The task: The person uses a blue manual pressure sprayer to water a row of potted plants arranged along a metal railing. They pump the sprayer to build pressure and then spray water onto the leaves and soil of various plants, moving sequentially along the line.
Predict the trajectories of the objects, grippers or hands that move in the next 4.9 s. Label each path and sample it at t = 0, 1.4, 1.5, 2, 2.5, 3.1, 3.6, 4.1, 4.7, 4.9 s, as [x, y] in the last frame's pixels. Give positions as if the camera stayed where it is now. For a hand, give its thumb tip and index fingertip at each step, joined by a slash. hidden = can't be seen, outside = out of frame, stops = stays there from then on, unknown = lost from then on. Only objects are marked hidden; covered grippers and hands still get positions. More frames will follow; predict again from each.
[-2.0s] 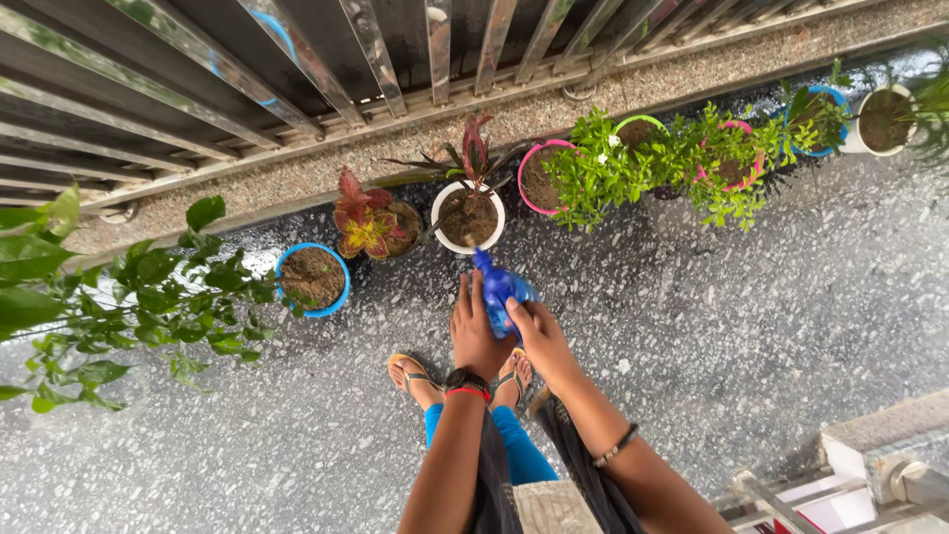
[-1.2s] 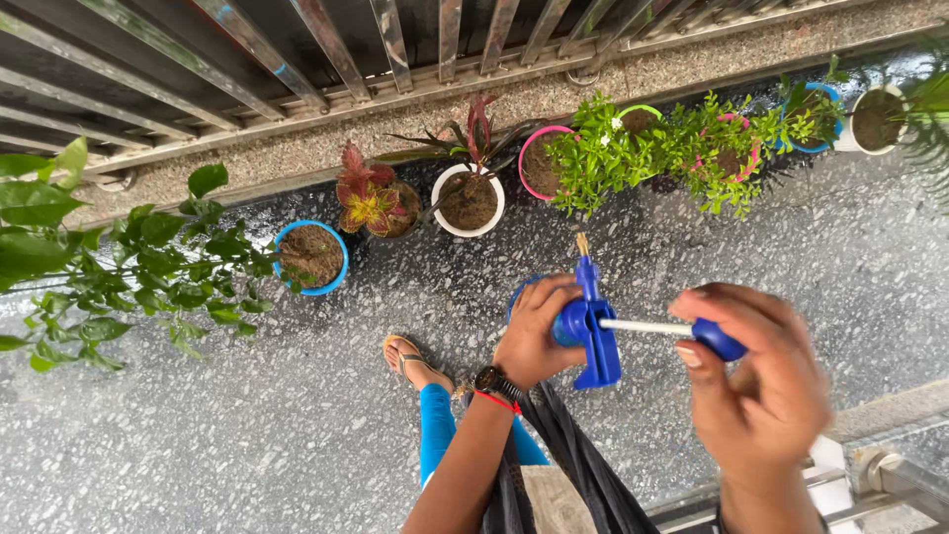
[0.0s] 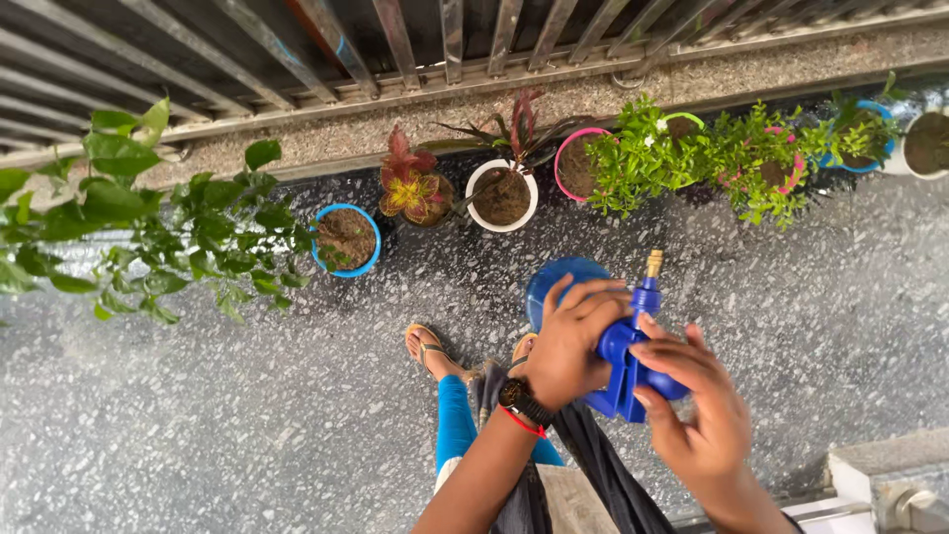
blue pressure sprayer: [611, 341] [628, 345] [623, 343] [610, 357] [612, 342] [612, 319] [635, 256] [634, 251] [639, 250] [648, 242]
left hand: [621, 359]/[631, 313] [640, 363]/[651, 319] [638, 360]/[644, 316] [619, 373]/[627, 328] [620, 361]/[625, 320] [617, 335]/[621, 294] [630, 276]/[621, 224] [633, 256]/[620, 230] [631, 256]/[625, 223] [644, 245]/[637, 213]
right hand: [646, 389]/[657, 365] [686, 381]/[703, 360] [773, 428]/[789, 396] [646, 381]/[651, 366] [741, 392]/[746, 368] [645, 356]/[641, 340] [671, 257]/[639, 264] [671, 232]/[642, 244] [671, 232]/[650, 253] [676, 234]/[665, 265]

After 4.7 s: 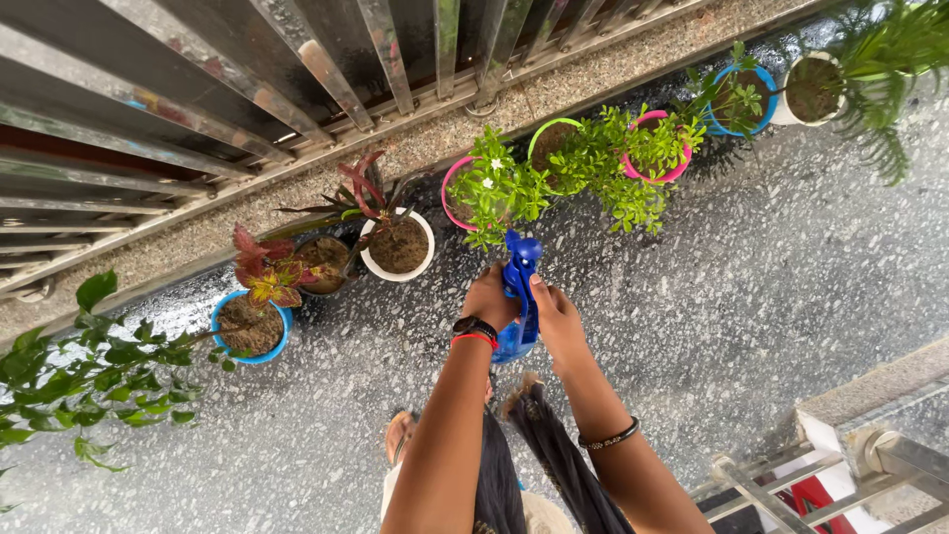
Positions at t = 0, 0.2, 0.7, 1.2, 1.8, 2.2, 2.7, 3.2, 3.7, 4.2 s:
blue pressure sprayer: [519, 297] [524, 288] [613, 263] [723, 236] [899, 247] [940, 264] [898, 297] [802, 270] [783, 244] [771, 242]
left hand: [518, 300]/[506, 266] [526, 287]/[511, 256] [616, 267]/[602, 239] [705, 257]/[725, 219] [873, 251]/[863, 216] [897, 264]/[886, 235] [845, 297]/[832, 270] [826, 276]/[796, 245] [777, 253]/[726, 236] [764, 249]/[710, 235]
right hand: [535, 279]/[527, 300] [538, 281]/[544, 310] [635, 283]/[642, 246] [782, 267]/[782, 244] outside outside outside [868, 301]/[838, 279] [822, 222]/[794, 246] [805, 209]/[778, 237]

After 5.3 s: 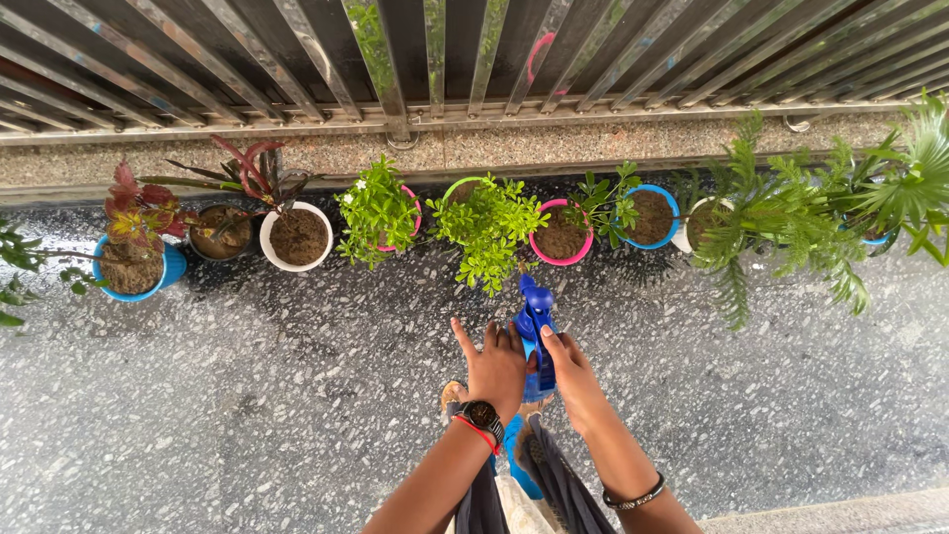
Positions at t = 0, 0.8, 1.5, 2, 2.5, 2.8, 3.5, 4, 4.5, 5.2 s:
blue pressure sprayer: [535, 335] [554, 385] [611, 499] outside hidden hidden hidden hidden hidden hidden
left hand: [519, 366]/[506, 324] [577, 418]/[534, 354] unknown
right hand: [547, 330]/[536, 346] [564, 442]/[579, 407] outside unknown

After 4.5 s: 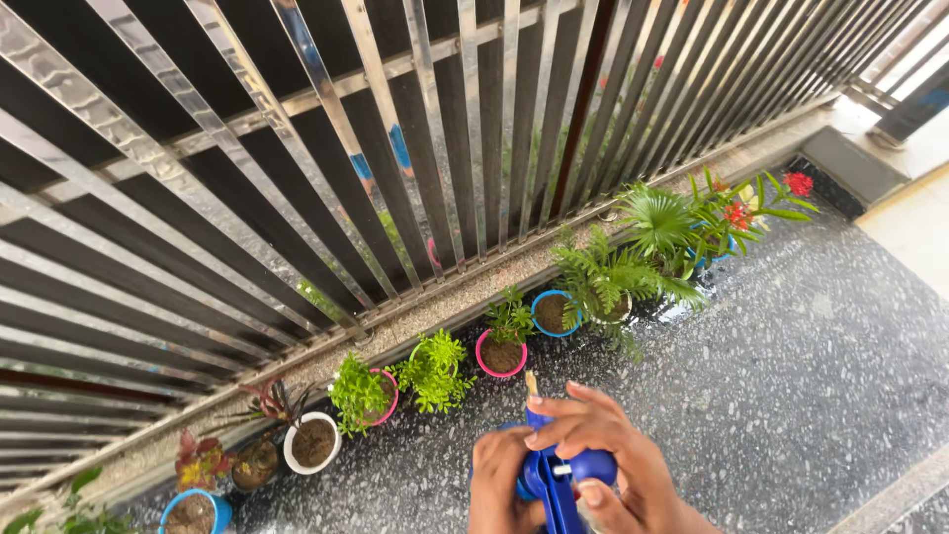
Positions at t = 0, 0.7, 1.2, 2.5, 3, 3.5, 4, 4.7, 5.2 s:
blue pressure sprayer: [543, 473] [651, 464] [782, 411] [856, 206] [842, 253] [838, 325] [818, 358] [736, 318] [741, 295]
left hand: [571, 493]/[535, 441] [670, 491]/[631, 426] [773, 428]/[736, 379] [850, 221]/[831, 198] [839, 265]/[804, 247] [848, 329]/[798, 308] [811, 383]/[770, 351] [747, 369]/[731, 356] [716, 348]/[714, 339]
right hand: [588, 490]/[569, 453] [793, 494]/[746, 443] [848, 406]/[803, 380] [880, 185]/[870, 161] [895, 254]/[881, 260] [866, 323]/[854, 334] [837, 326]/[828, 332] [747, 299]/[742, 315] [749, 278]/[742, 289]

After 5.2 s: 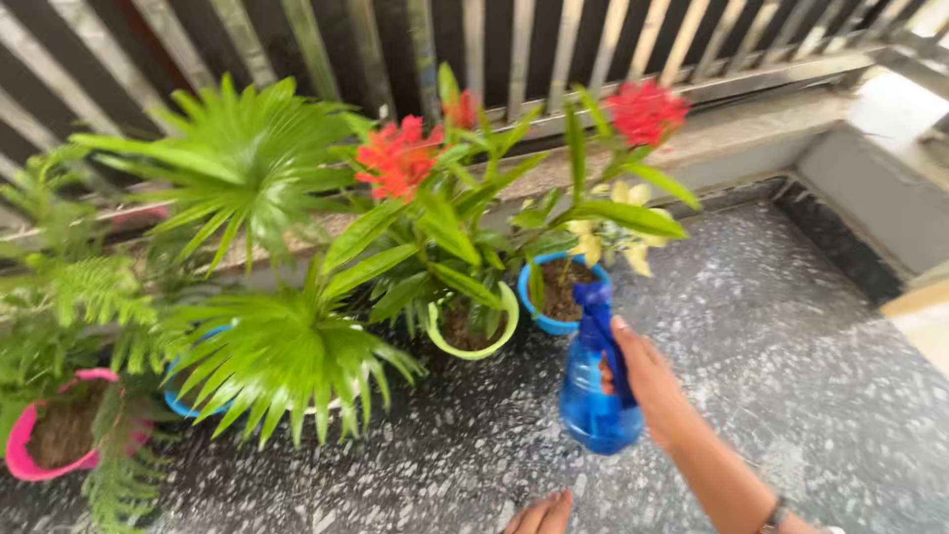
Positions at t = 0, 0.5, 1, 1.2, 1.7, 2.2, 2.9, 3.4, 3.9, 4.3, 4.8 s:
blue pressure sprayer: [599, 375] [615, 384] [610, 373] [609, 378] [604, 373] [612, 387] [650, 364] [631, 366] [572, 386] [553, 387] [550, 381]
left hand: [555, 505]/[557, 480] [623, 460]/[553, 369] [596, 466]/[582, 390] [586, 464]/[582, 394] [584, 464]/[576, 395] [624, 464]/[577, 386] [633, 434]/[604, 370] [626, 442]/[586, 371] [586, 451]/[534, 383] [573, 452]/[518, 389] [571, 440]/[513, 392]
right hand: [624, 328]/[608, 360] [655, 323]/[633, 357] [659, 315]/[639, 345] [645, 321]/[629, 348] [641, 327]/[624, 356] [666, 355]/[639, 388] [758, 396]/[683, 390] [722, 386]/[661, 400] [643, 386]/[609, 412] [620, 385]/[587, 407] [623, 390]/[592, 409]

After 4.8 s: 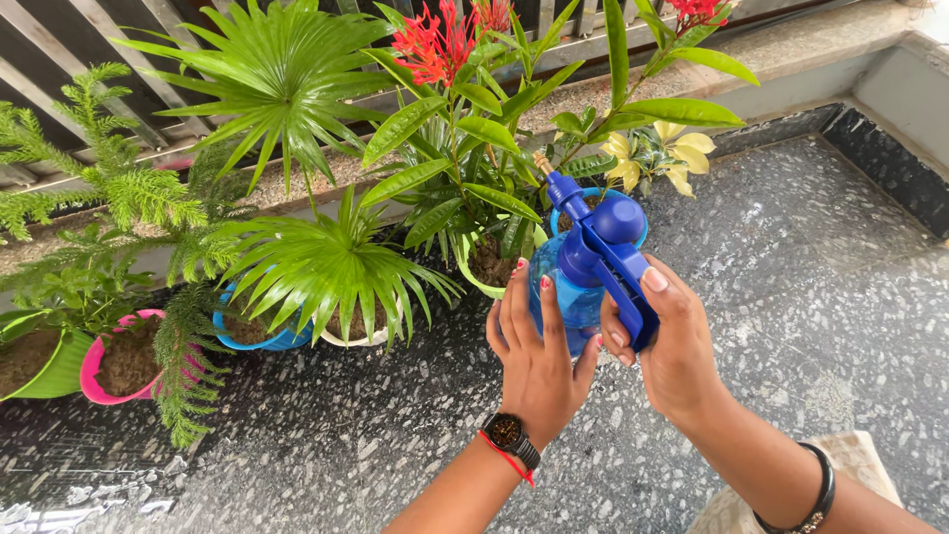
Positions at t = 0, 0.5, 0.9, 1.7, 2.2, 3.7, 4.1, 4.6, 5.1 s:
blue pressure sprayer: [581, 271] [572, 271] [560, 268] [553, 266] [551, 277] [580, 328] [503, 365] [461, 391] [403, 398]
left hand: [596, 337]/[544, 279] [586, 331]/[533, 283] [575, 328]/[521, 282] [570, 328]/[517, 279] [568, 346]/[515, 281] [577, 406]/[547, 329] [516, 446]/[424, 382] [485, 456]/[401, 378] [425, 467]/[344, 370]
right hand: [657, 270]/[622, 297] [649, 272]/[610, 293] [635, 272]/[593, 287] [622, 268]/[594, 289] [585, 255]/[572, 283] [617, 303]/[607, 328] [560, 325]/[540, 356] [517, 371]/[495, 368] [465, 396]/[454, 400]

